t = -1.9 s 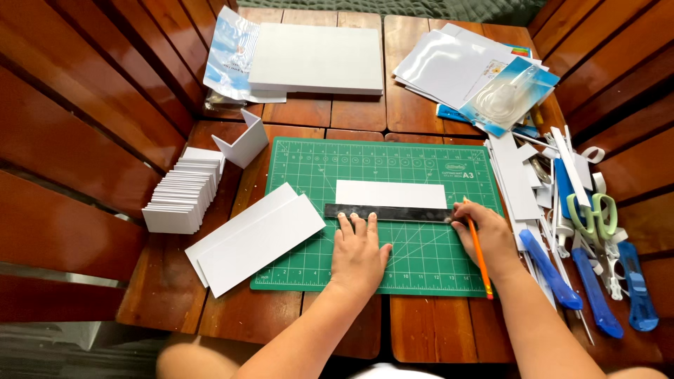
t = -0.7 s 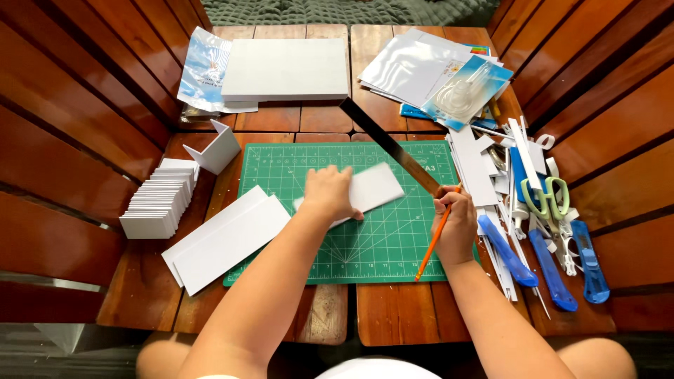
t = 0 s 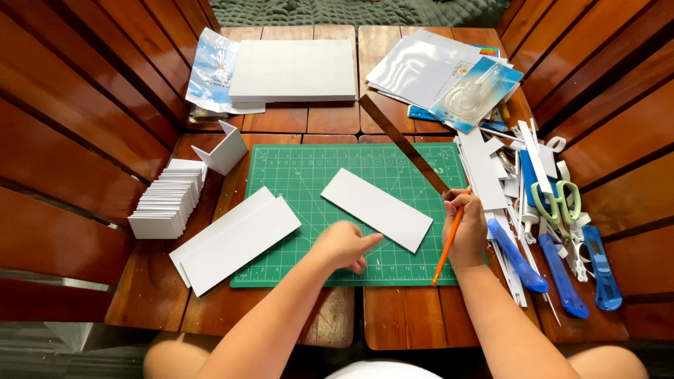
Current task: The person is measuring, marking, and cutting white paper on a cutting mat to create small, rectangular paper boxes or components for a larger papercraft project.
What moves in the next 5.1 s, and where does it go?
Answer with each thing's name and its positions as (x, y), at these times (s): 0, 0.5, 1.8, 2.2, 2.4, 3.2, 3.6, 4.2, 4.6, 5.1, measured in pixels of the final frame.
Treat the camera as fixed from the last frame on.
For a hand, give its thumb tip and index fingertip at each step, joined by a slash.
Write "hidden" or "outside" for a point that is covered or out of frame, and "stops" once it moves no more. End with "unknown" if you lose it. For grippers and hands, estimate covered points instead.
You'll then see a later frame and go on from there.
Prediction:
metal ruler: (404, 145) (400, 152) (373, 225) (368, 226) (362, 223) (361, 227) stops
orange pencil: (449, 241) (449, 242) (455, 255) (450, 257) (446, 258) (450, 260) (460, 258) stops
long white paper strip: (241, 245) (241, 245) (239, 244) (234, 245) (221, 254) (215, 248) (211, 257) stops
long white paper strip: (220, 226) (220, 226) (220, 226) (220, 226) (220, 226) (209, 228) (245, 195) stops
left hand: (373, 228)/(361, 243) (376, 224)/(372, 184) (350, 235)/(348, 228) (331, 237)/(329, 216) (315, 232)/(307, 212) (321, 240)/(313, 215) (322, 239)/(319, 222) (331, 241)/(328, 234) stops
right hand: (447, 202)/(454, 206) (445, 202)/(453, 207) (434, 232)/(443, 226) (430, 231)/(438, 229) (427, 232)/(434, 230) (428, 231)/(433, 233) (437, 230)/(440, 229) stops

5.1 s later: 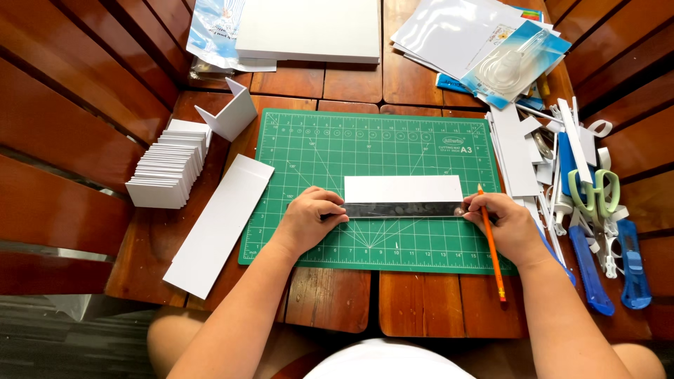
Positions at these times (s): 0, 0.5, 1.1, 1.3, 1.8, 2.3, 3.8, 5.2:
orange pencil: (492, 244) (488, 243) (480, 247) (479, 247) (478, 248) (476, 246) (507, 221) (445, 182)
left hand: (345, 217)/(345, 213) (347, 216)/(349, 215) (345, 215)/(346, 216) (347, 216)/(350, 215) (348, 217)/(355, 203) (350, 221)/(358, 216) (385, 237)/(396, 212) (387, 235)/(396, 212)
right hand: (464, 214)/(470, 211) (461, 215)/(469, 210) (462, 213)/(459, 211) (463, 213)/(458, 212) (463, 213)/(457, 212) (462, 214)/(459, 213) (468, 166)/(438, 177) (396, 180)/(406, 201)

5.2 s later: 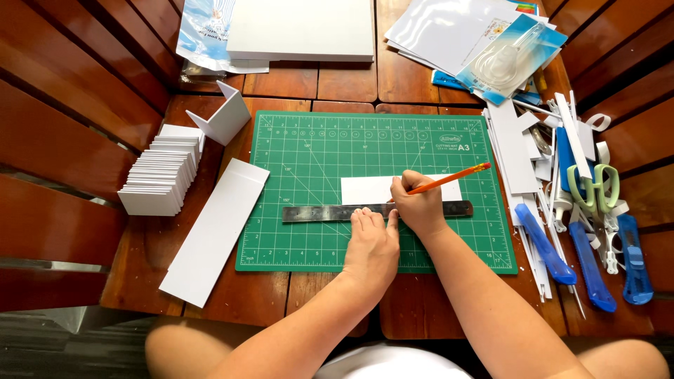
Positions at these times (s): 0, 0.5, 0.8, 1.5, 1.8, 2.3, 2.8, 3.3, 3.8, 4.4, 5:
orange pencil: (442, 181) (441, 182) (449, 179) (510, 186) (500, 185) (489, 181) (489, 180) (498, 177) (511, 176) (527, 181) (521, 179)
left hand: (385, 236)/(394, 213) (385, 237)/(393, 213) (386, 236)/(394, 212) (393, 230)/(410, 209) (394, 230)/(414, 209) (393, 230)/(413, 209) (393, 231)/(412, 211) (398, 235)/(414, 210) (428, 226)/(444, 205) (431, 226)/(453, 209) (431, 228)/(452, 210)
right hand: (393, 180)/(404, 201) (393, 180)/(404, 201) (396, 172)/(406, 193) (466, 153)/(447, 174) (432, 169)/(444, 194) (438, 178)/(446, 197) (438, 178)/(446, 198) (441, 173)/(446, 195) (456, 157)/(454, 183) (463, 170)/(472, 194) (463, 177)/(471, 197)

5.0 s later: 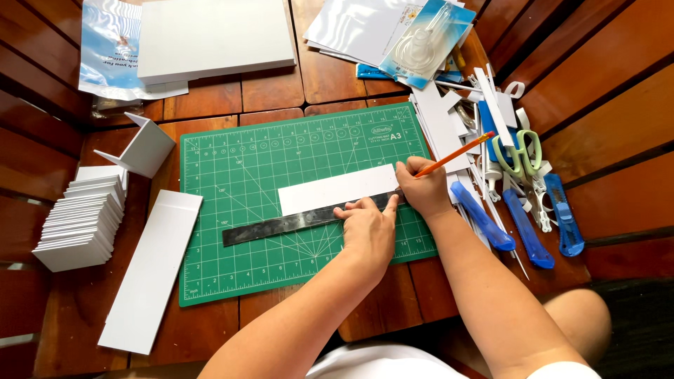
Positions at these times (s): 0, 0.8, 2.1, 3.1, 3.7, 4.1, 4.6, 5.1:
metal ruler: (319, 217) (319, 217) (343, 219) (462, 138) (458, 131) (415, 138) (316, 160) (320, 161)
orange pencil: (451, 158) (449, 158) (431, 167) stops
white rectangular card: (339, 193) (339, 193) (339, 193) (337, 195) (309, 192) (299, 185) (285, 180) (275, 183)
blue utility knife: (481, 217) (481, 217) (481, 217) (478, 217) (521, 200) (489, 230) (367, 226) (368, 227)
left hand: (377, 222)/(394, 199) (376, 220)/(394, 199) (250, 228)/(244, 207) (337, 220)/(336, 186) (312, 215)/(306, 189) (302, 207)/(294, 182) (290, 201)/(284, 176) (329, 173)/(323, 151)
right hand: (398, 166)/(409, 184) (398, 167)/(407, 185) (415, 230)/(409, 224) (474, 220)/(477, 203) (505, 199)/(519, 200) (468, 217)/(468, 201) (357, 215)/(358, 204) (362, 216)/(360, 208)

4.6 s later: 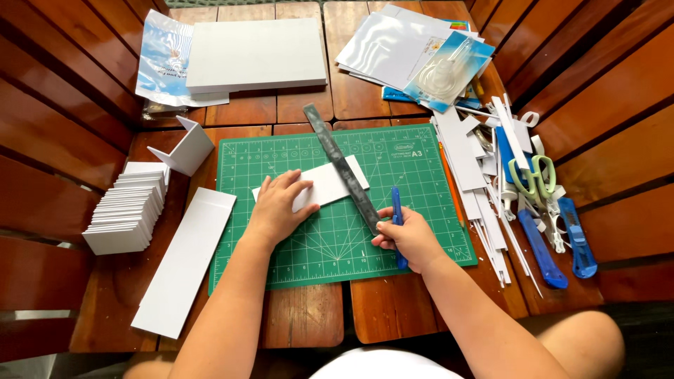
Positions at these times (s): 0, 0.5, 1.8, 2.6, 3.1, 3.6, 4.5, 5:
white rectangular card: (313, 187) (303, 190) (297, 192) stops
blue utility knife: (399, 227) (400, 228) (424, 206) (425, 204) (423, 205) (423, 207) (423, 209) (449, 201)
left hand: (316, 207)/(312, 184) (353, 184)/(350, 163) (350, 186)/(348, 167) (351, 186)/(349, 166) (351, 185)/(349, 166) (351, 185)/(349, 166) (353, 184)/(351, 167) (355, 192)/(346, 173)
right hand: (378, 225)/(380, 214) (384, 226)/(382, 219) (384, 231)/(377, 215) (385, 231)/(378, 213) (386, 231)/(378, 213) (386, 231)/(379, 214) (385, 232)/(378, 214) (424, 213)/(422, 204)

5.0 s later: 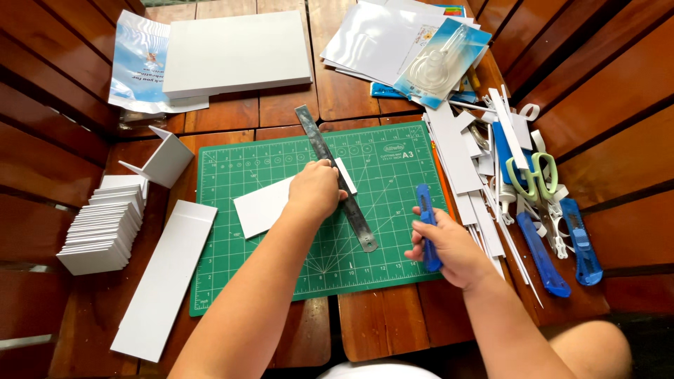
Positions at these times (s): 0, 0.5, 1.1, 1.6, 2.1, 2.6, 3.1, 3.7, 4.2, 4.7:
blue utility knife: (428, 227) (431, 218) (431, 217) (363, 176) (349, 174) (347, 177) (346, 179) (349, 188) (356, 201) (362, 209)
left hand: (345, 197)/(335, 177) (344, 196)/(336, 176) (346, 195)/(340, 173) (347, 194)/(341, 171) (347, 195)/(341, 170) (343, 190)/(340, 176) (339, 176)/(338, 179) (346, 195)/(340, 176) stops
right hand: (414, 221)/(413, 211) (429, 214)/(415, 201) (430, 208)/(415, 208) (361, 183)/(357, 161) (353, 182)/(347, 163) (352, 184)/(345, 166) (354, 187)/(346, 168) (361, 200)/(351, 181) (369, 215)/(357, 194) (374, 226)/(363, 205)

